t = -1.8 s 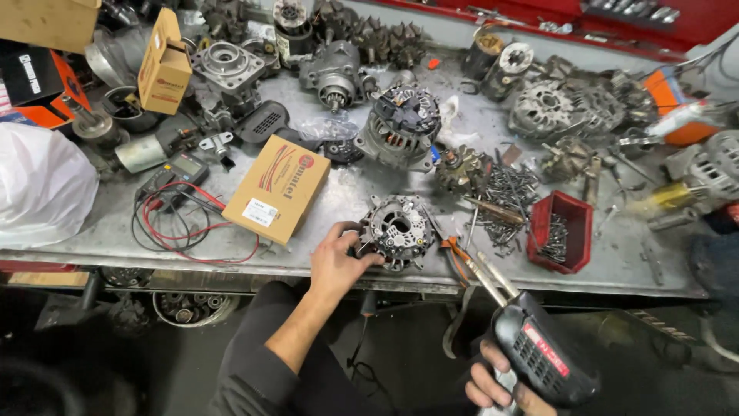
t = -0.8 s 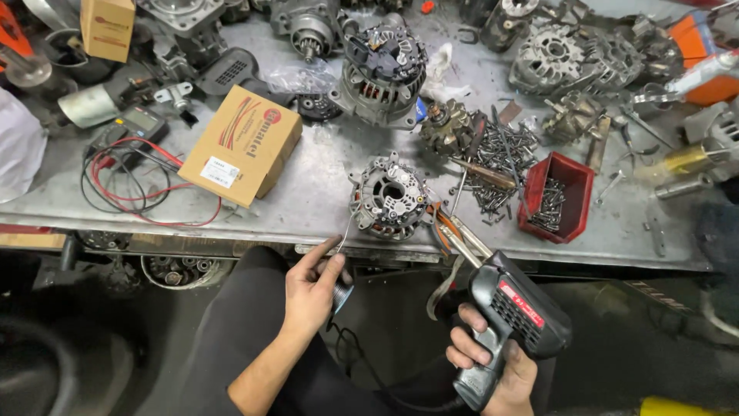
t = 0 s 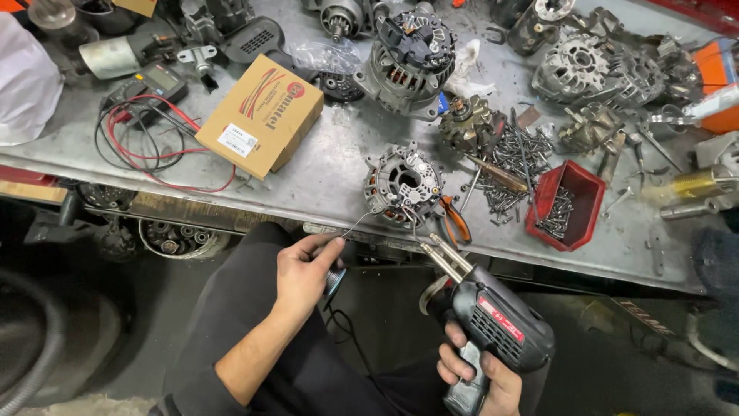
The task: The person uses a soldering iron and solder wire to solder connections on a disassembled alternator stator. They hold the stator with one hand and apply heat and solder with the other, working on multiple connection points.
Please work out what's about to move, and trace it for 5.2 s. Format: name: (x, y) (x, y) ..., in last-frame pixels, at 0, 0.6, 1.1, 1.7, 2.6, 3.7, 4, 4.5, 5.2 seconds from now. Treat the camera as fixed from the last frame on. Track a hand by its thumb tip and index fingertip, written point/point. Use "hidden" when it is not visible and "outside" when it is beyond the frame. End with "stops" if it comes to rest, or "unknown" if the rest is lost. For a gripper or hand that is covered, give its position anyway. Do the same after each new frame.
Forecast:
black soldering gun with red label: (494, 320) (495, 318) (493, 317) (494, 316) (497, 315) (497, 313) (488, 315) (484, 315) (483, 310)
solder wire on blue spool: (333, 278) (331, 274) (335, 270) (336, 272) (337, 273) (334, 269) (331, 256) (341, 254) (356, 234)
left hand: (340, 242)/(342, 239) (339, 241)/(335, 229) (341, 241)/(338, 229) (342, 241)/(339, 231) (343, 243)/(341, 231) (341, 240)/(338, 227) (347, 242)/(344, 229) (353, 243)/(352, 232) (355, 244)/(353, 234)
right hand: (490, 361)/(466, 310) (491, 360)/(465, 308) (487, 358)/(462, 307) (490, 359)/(466, 307) (493, 358)/(467, 306) (490, 356)/(468, 308) (469, 353)/(459, 305) (464, 352)/(458, 306) (466, 348)/(455, 302)

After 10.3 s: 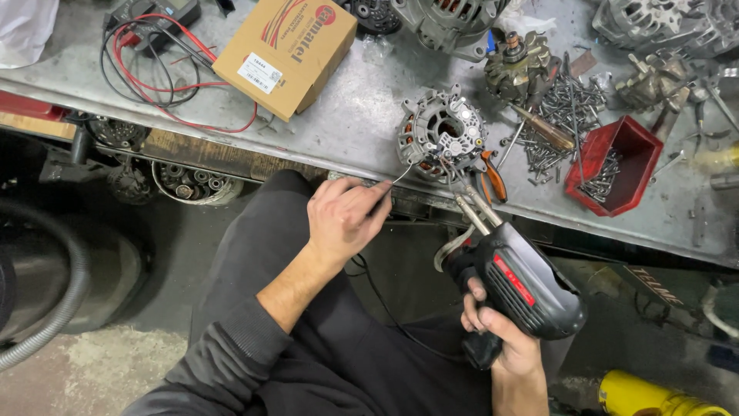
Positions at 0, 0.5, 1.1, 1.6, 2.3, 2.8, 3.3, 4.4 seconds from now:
right hand: (488, 318)/(491, 266) (497, 315)/(492, 266) (497, 315)/(492, 268) (496, 315)/(493, 266) (497, 317)/(491, 268) (498, 318)/(493, 269) (496, 318)/(493, 268) (504, 318)/(493, 272)

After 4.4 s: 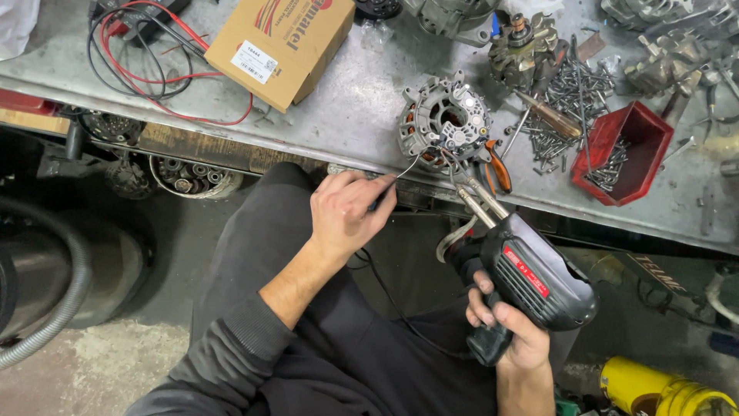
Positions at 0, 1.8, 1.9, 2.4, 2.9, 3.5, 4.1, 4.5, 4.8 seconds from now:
solder wire on blue spool: (381, 198) (360, 200) (359, 201) (355, 209) (364, 201) (373, 184) (388, 183) stops
left hand: (392, 187)/(391, 174) (363, 159)/(368, 159) (362, 162)/(367, 161) (358, 166)/(363, 162) (374, 168)/(373, 163) (398, 168)/(393, 158) (408, 174)/(404, 161) stops

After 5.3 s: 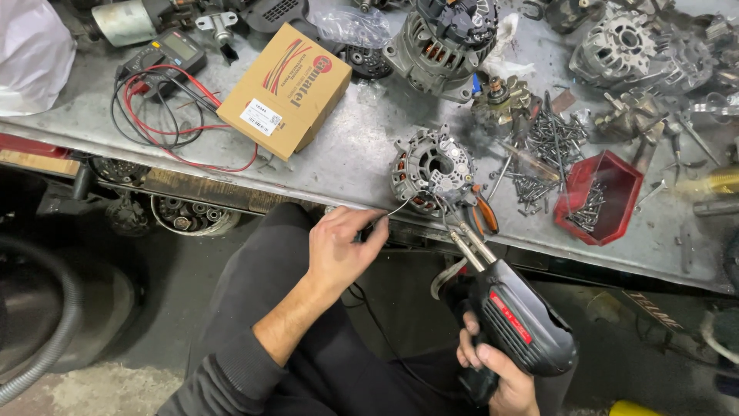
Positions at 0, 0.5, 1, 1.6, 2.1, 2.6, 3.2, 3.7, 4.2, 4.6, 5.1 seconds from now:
black soldering gun with red label: (513, 317) (543, 323) (526, 319) (503, 306) (500, 304) stops
solder wire on blue spool: (366, 232) (389, 188) (364, 206) (348, 219) (349, 222) (351, 223) stops
left hand: (385, 223)/(381, 212) (415, 198)/(385, 193) (371, 180)/(360, 176) (361, 212)/(363, 201) (364, 213)/(365, 202) (365, 214)/(365, 204) (366, 215)/(365, 204) stops
right hand: (486, 354)/(479, 306) (518, 360)/(504, 304) (502, 358)/(485, 306) (474, 341)/(469, 294) (471, 338)/(465, 296) stops

